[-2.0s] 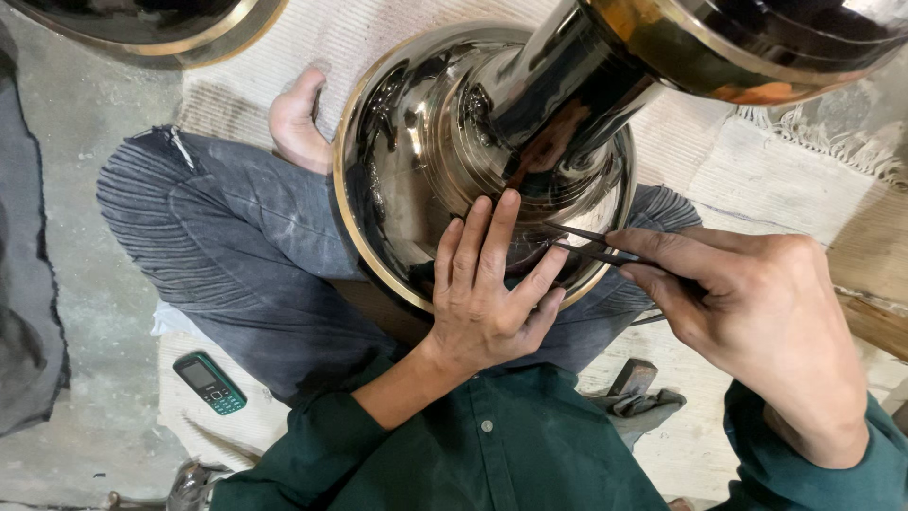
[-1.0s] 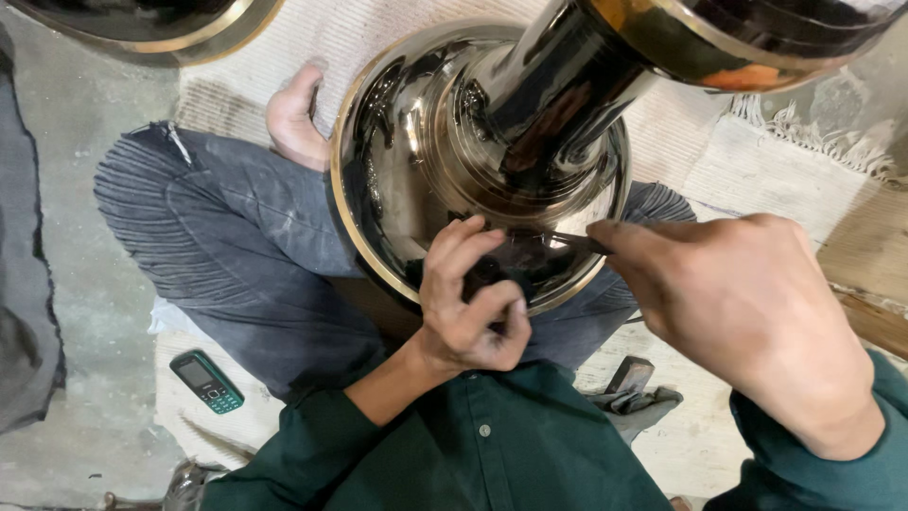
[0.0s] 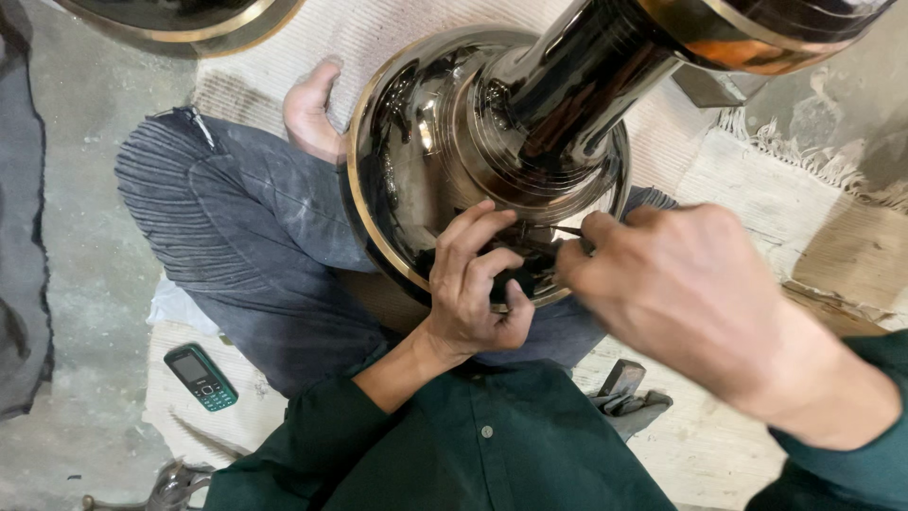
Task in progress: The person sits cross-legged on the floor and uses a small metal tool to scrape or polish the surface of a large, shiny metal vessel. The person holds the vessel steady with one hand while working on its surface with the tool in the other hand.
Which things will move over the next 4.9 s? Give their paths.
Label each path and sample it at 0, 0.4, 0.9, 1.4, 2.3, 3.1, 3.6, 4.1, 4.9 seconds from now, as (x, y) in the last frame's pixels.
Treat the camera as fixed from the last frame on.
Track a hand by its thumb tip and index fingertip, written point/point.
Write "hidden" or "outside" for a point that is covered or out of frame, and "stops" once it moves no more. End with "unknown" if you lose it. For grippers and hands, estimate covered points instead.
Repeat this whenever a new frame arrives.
dark metal divider compass: (579, 237) hidden hidden hidden (575, 228) (580, 231) (570, 226) (565, 229) (587, 213)
left hand: (510, 277)/(511, 254) (532, 286)/(543, 224) (528, 283)/(542, 221) (519, 285)/(530, 225) (672, 89)/outside (668, 82)/outside (657, 85)/outside (665, 82)/outside (627, 97)/outside
right hand: (587, 255)/(600, 256) (627, 214)/(639, 219) (602, 184)/(611, 200) (615, 227)/(656, 225) (570, 241)/(562, 214) (592, 242)/(555, 223) (561, 227)/(587, 224) (550, 242)/(573, 228) (632, 223)/(597, 202)

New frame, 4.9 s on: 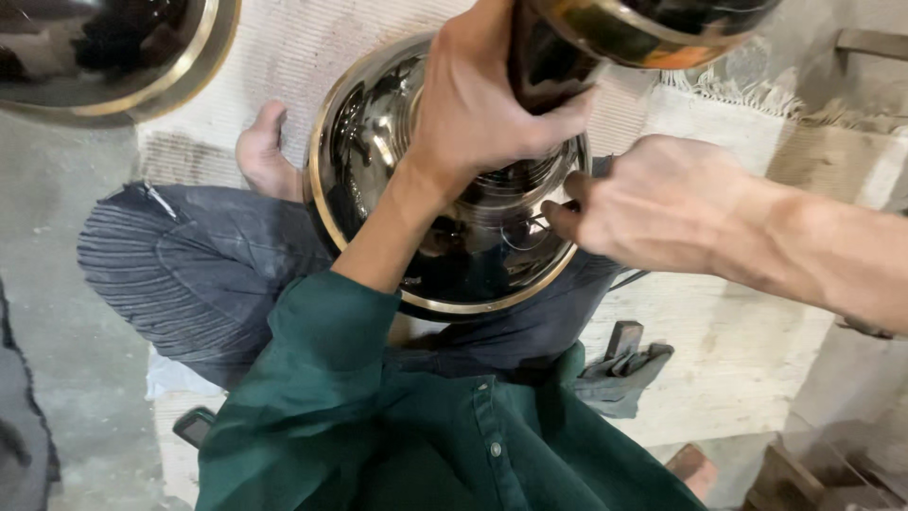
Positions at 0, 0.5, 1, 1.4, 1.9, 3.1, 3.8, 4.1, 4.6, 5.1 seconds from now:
black and gold metal vase: (504, 128) (529, 134) (532, 135) (527, 149) (526, 146) (516, 141) stops
dark metal divider compass: (565, 209) hidden hidden hidden (651, 251) (605, 254) (591, 245) (588, 243) (587, 242) (563, 233)
left hand: (586, 99)/(563, 1) (605, 97)/(578, 6) (606, 99)/outside (597, 99)/(575, 3) (644, 86)/outside (530, 259)/(449, 166) (530, 243)/(438, 165) (530, 243)/(440, 164) (530, 243)/(442, 162) (526, 237)/(438, 164)
right hand: (611, 212)/(572, 196) (587, 209)/(615, 182) (603, 209)/(634, 186) (591, 221)/(619, 188) (631, 274)/(622, 216) (598, 272)/(607, 231) (589, 264)/(583, 227) (589, 259)/(582, 227) (593, 261)/(581, 228) (584, 246)/(561, 218)

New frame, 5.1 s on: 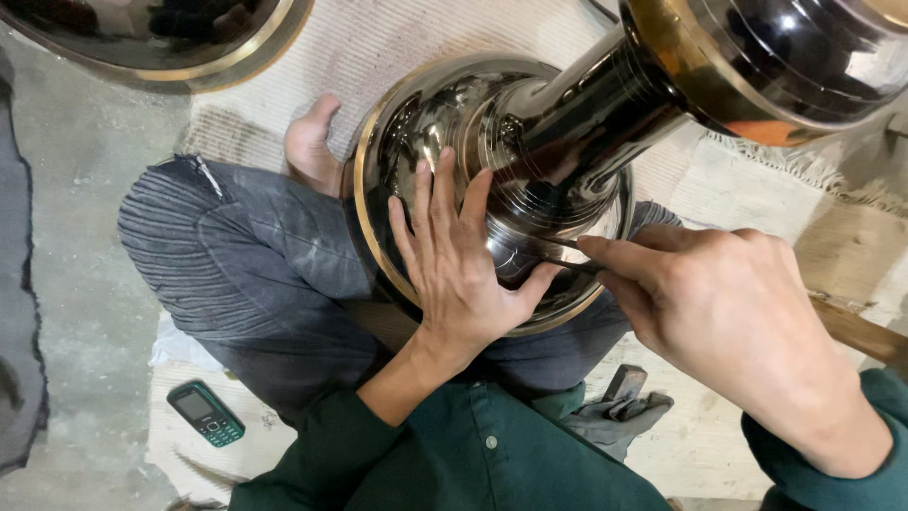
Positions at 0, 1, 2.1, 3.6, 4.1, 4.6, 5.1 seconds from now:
dark metal divider compass: (593, 261) (598, 264) (594, 259) (572, 259) (568, 265) (563, 270) (559, 275)
left hand: (552, 258)/(476, 170) (551, 262)/(478, 172) (543, 265)/(482, 176) (493, 283)/(473, 197) (480, 281)/(443, 190) (479, 277)/(443, 185) (477, 264)/(448, 165)
right hand: (614, 278)/(594, 246) (619, 291)/(599, 248) (613, 284)/(595, 245) (609, 285)/(580, 239) (617, 283)/(575, 256) (587, 288)/(576, 278) (573, 298)/(583, 277)

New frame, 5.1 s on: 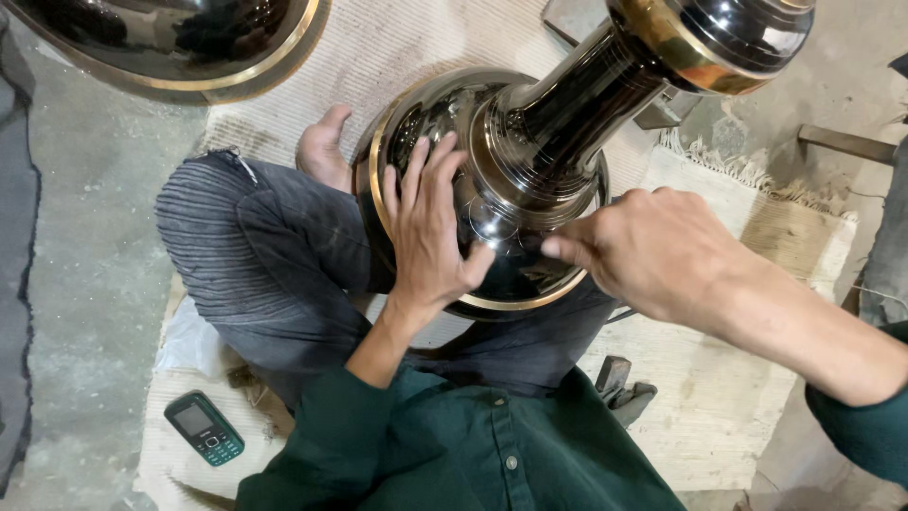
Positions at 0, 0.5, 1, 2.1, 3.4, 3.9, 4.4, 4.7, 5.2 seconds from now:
black and gold metal vase: (546, 142) (544, 147) (549, 151) (565, 154) (584, 137) (561, 149) stops
dark metal divider compass: (553, 241) (560, 242) (572, 240) hidden (649, 245) (633, 240) (621, 237) (616, 235) (610, 235)
left hand: (483, 237)/(457, 151) (565, 150)/(550, 62) (568, 156)/(555, 61) (576, 158)/(572, 59) (593, 172)/(557, 63) (564, 242)/(502, 164) (559, 237)/(498, 165) stops
right hand: (569, 255)/(572, 246) (549, 265)/(590, 271) (612, 236)/(599, 241) (599, 202)/(626, 208) (660, 252)/(658, 225) (629, 260)/(629, 227) (621, 255)/(616, 222) stops

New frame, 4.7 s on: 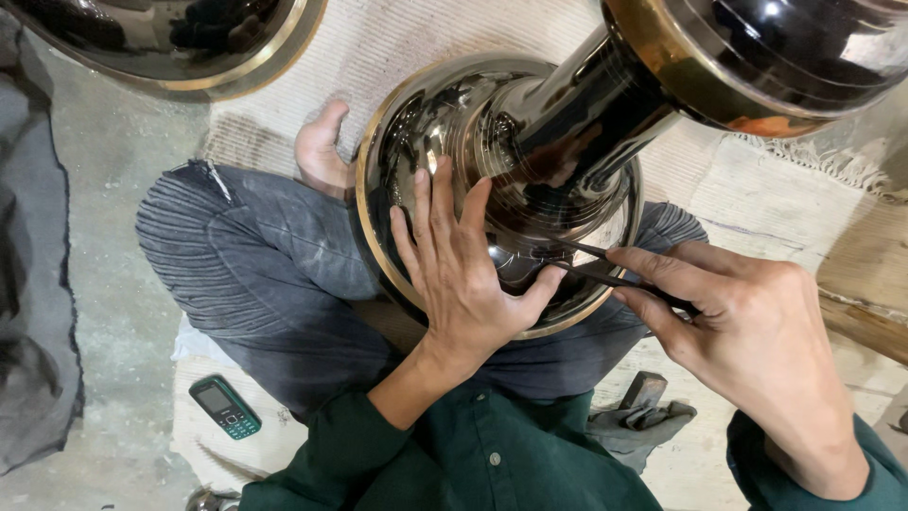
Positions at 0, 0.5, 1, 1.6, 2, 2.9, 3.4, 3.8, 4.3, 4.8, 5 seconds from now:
dark metal divider compass: (621, 273) (614, 272) (611, 271) (610, 270) (607, 269) stops

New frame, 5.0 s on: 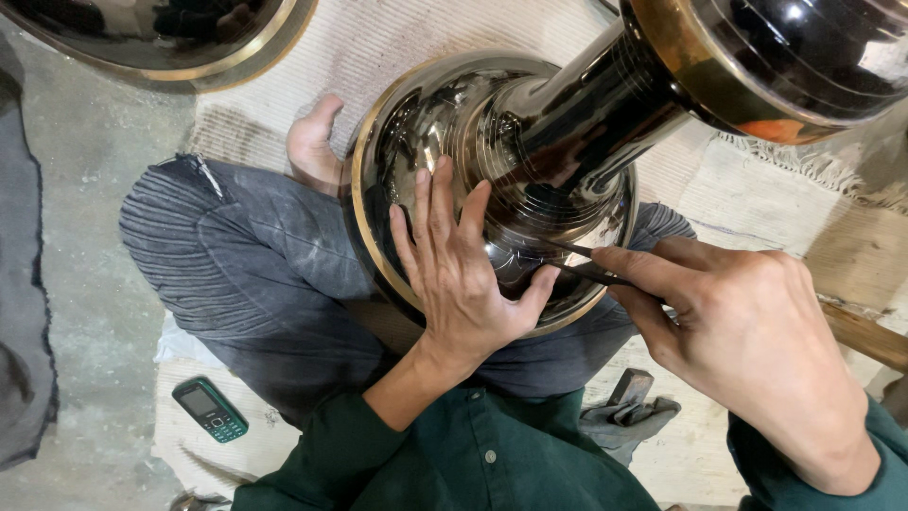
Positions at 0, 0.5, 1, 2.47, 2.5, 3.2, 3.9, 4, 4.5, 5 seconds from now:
black and gold metal vase: (562, 149) (562, 149) (563, 148) (561, 147) (561, 147) (561, 150) (565, 150) (570, 150) (571, 158) (576, 165)
dark metal divider compass: (603, 268) (603, 268) (605, 270) hidden hidden (568, 277) (584, 278) (593, 276) (587, 286) hidden
left hand: (553, 264)/(472, 180) (554, 261)/(473, 181) (552, 261)/(472, 181) (514, 290)/(453, 197) (514, 290)/(453, 197) (493, 250)/(467, 152) (663, 162)/(622, 7) (663, 162)/(623, 9) (657, 169)/(621, 17) (658, 176)/(628, 15)
right hand: (621, 294)/(609, 258) (621, 297)/(605, 258) (622, 299)/(609, 258) (609, 289)/(583, 257) (607, 288)/(584, 260) (569, 297)/(562, 248) (620, 313)/(572, 271) (629, 312)/(581, 275) (604, 302)/(608, 278) (627, 252)/(649, 250)

